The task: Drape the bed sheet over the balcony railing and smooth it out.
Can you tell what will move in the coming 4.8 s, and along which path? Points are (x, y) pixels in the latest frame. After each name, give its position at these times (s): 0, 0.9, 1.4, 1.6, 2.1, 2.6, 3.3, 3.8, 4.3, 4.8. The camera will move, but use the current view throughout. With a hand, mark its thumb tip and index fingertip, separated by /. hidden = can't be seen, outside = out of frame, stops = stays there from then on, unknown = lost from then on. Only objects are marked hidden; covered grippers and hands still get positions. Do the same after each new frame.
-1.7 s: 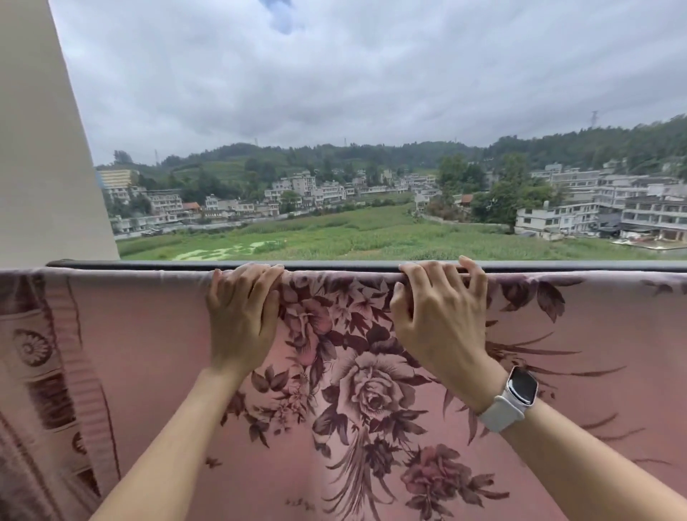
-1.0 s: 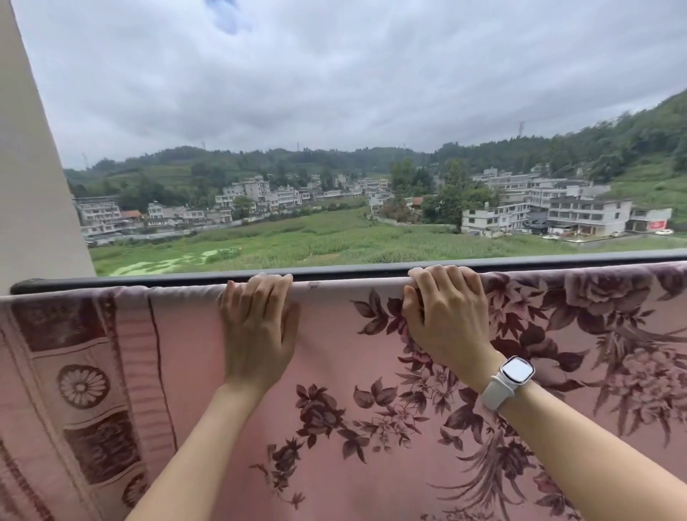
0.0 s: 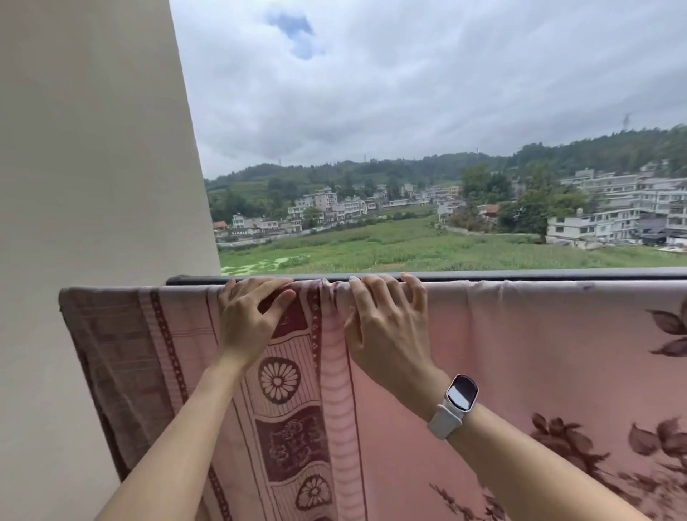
pink floral bed sheet: (451, 403) (349, 394) (228, 404) (196, 398) (154, 385) (145, 397) (189, 405) (184, 420) (352, 465) (624, 501)
left hand: (293, 285)/(290, 279) (204, 286)/(216, 281) (150, 282)/(160, 280) (116, 299)/(127, 284) (69, 289)/(71, 285) (73, 309)/(79, 314) (84, 364)/(82, 366) (142, 411)/(138, 378) (285, 427)/(298, 407) (475, 318)/(475, 279)
right hand: (353, 311)/(353, 286) (265, 307)/(268, 286) (164, 312)/(183, 293) (133, 313)/(151, 294) (106, 311)/(121, 289) (86, 321)/(94, 297) (118, 442)/(124, 411) (203, 414)/(201, 378) (351, 443)/(344, 412) (599, 356)/(579, 296)

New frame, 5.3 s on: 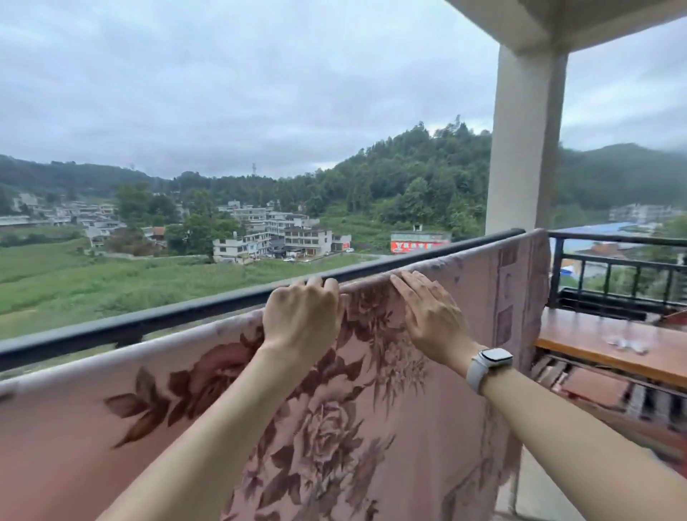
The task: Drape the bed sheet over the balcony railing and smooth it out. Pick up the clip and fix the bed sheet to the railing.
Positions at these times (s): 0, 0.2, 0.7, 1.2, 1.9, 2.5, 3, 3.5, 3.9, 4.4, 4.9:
pink floral bed sheet: (333, 403) (372, 364) (442, 322) (490, 296) hidden hidden hidden (528, 325) (511, 293) (528, 286) (525, 287)
white plastic clip: hidden hidden (624, 344) (624, 344) (624, 344) (624, 344) (616, 346) (554, 334) (523, 317) (514, 300) (515, 303)
left hand: (348, 285)/(335, 288) (418, 271)/(409, 253) (489, 254)/(478, 247) (540, 241)/(532, 230) (599, 315)/(596, 307) (613, 348)/(604, 342) (598, 348)/(590, 347) (552, 330)/(548, 329) (542, 307)/(543, 311) (539, 299)/(540, 300) (535, 299)/(534, 300)
right hand: (411, 306)/(397, 279) (453, 288)/(435, 262) (529, 275)/(516, 262) (576, 262)/(565, 256) (636, 320)/(627, 317) (641, 344)/(632, 342) (633, 348)/(624, 343) (559, 330)/(548, 327) (532, 315)/(529, 312) (528, 298)/(531, 295) (534, 297)/(534, 299)

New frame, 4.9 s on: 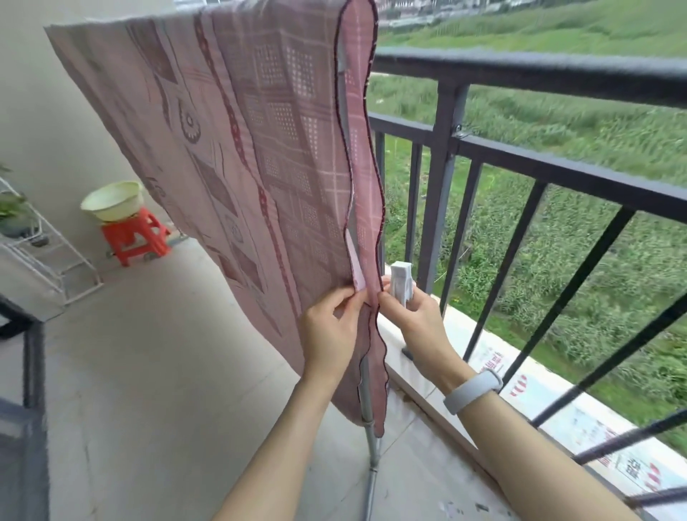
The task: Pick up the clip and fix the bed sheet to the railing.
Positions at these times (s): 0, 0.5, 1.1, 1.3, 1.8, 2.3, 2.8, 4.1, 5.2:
pink floral bed sheet: (236, 172) (230, 170) (231, 175) (231, 176) (236, 171) (232, 179) (332, 359) (332, 359) (303, 265)
white plastic clip: (401, 283) (406, 303) (419, 322) (413, 329) (384, 319) (380, 321) (375, 327) stops
white plastic clip: outside outside outside outside outside outside outside outside (435, 448)
left hand: (362, 290)/(361, 291) (392, 266)/(369, 293) (368, 271)/(347, 305) (363, 271)/(339, 300) (369, 270)/(342, 301) (355, 308)/(359, 308) outside outside (344, 382)/(341, 388)
right hand: (374, 293)/(370, 294) (381, 312)/(376, 302) (403, 325)/(407, 309) (405, 337)/(414, 305) (380, 320)/(399, 320) (384, 328)/(393, 296) outside outside (457, 447)/(439, 445)

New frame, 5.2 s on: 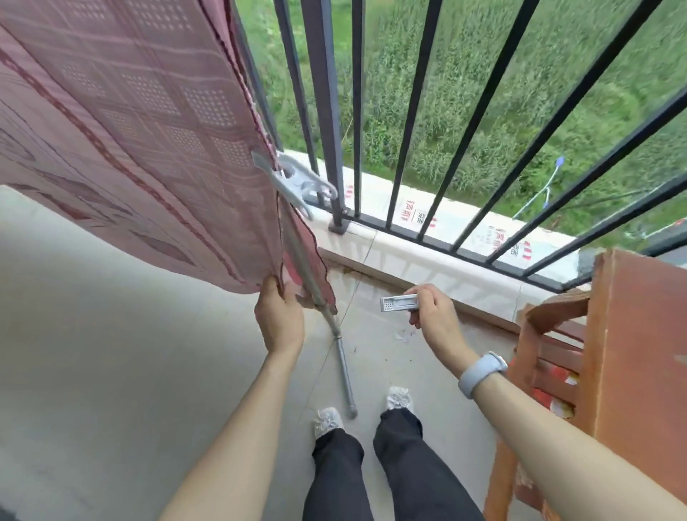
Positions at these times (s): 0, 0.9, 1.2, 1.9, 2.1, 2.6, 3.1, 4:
pink floral bed sheet: (150, 140) (141, 165) (135, 151) (128, 148) (212, 126) (208, 130) (168, 119) (210, 56)
white plastic clip: (400, 303) (347, 306) (353, 302) (383, 280) (417, 284) (388, 273) (361, 270) hidden
left hand: (286, 282)/(285, 289) (299, 303)/(297, 297) (327, 260)/(298, 261) (279, 256)/(272, 260) (308, 257)/(310, 268) (322, 263)/(315, 285) (320, 264)/(322, 281) outside
right hand: (420, 292)/(403, 298) (334, 283)/(305, 258) (341, 283)/(315, 259) (362, 291)/(362, 281) (385, 296)/(383, 278) (363, 285)/(356, 281) (337, 287)/(343, 263) outside

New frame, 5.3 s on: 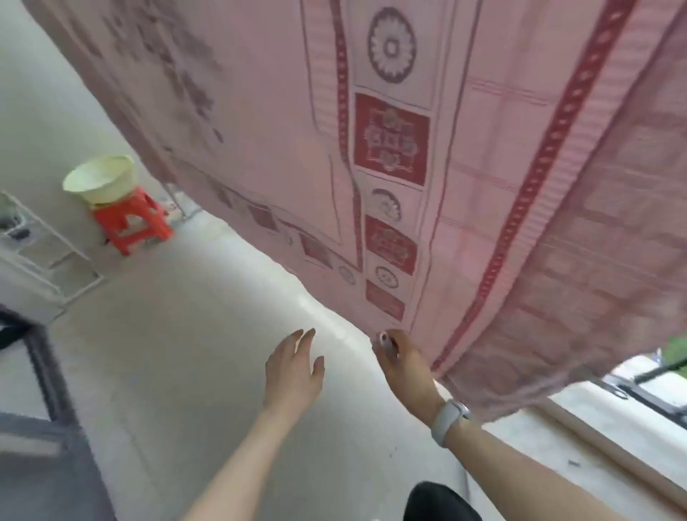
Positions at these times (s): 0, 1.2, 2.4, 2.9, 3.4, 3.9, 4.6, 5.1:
pink floral bed sheet: (365, 172) (365, 172) (52, 8) (41, 11) outside (32, 8) (46, 14) (47, 12)
white plastic clip: (386, 343) (33, 66) (34, 3) outside outside outside outside outside
left hand: (317, 354)/(309, 327) outside outside outside/(31, 2) outside outside (37, 3)/(42, 3) (36, 3)/(40, 3)
right hand: (377, 341)/(380, 345) (33, 72)/(35, 67) (36, 6)/outside (26, 2)/outside outside outside outside outside

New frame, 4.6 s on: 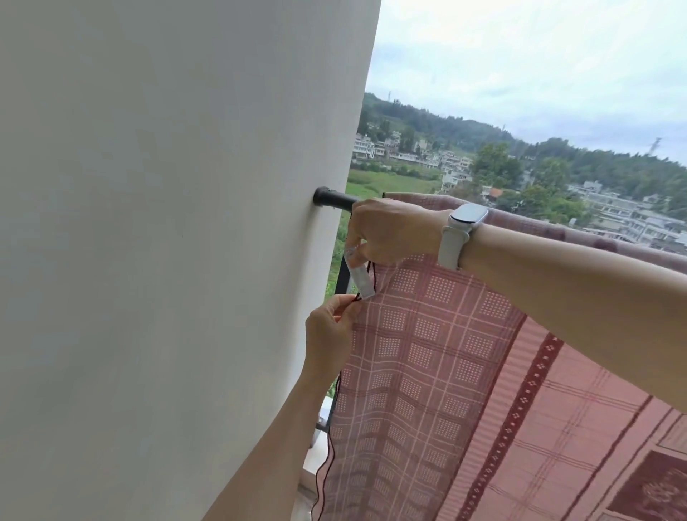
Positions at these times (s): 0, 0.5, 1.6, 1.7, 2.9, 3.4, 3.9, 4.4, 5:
pink floral bed sheet: (510, 381) (500, 375) outside stops
left hand: (358, 300)/(359, 295) (356, 301)/(361, 298) (399, 347)/(376, 319) (500, 414)/(470, 371) unknown
right hand: (345, 248)/(346, 252) (349, 259)/(362, 271) (487, 356)/(474, 325) (568, 424)/(548, 393) unknown

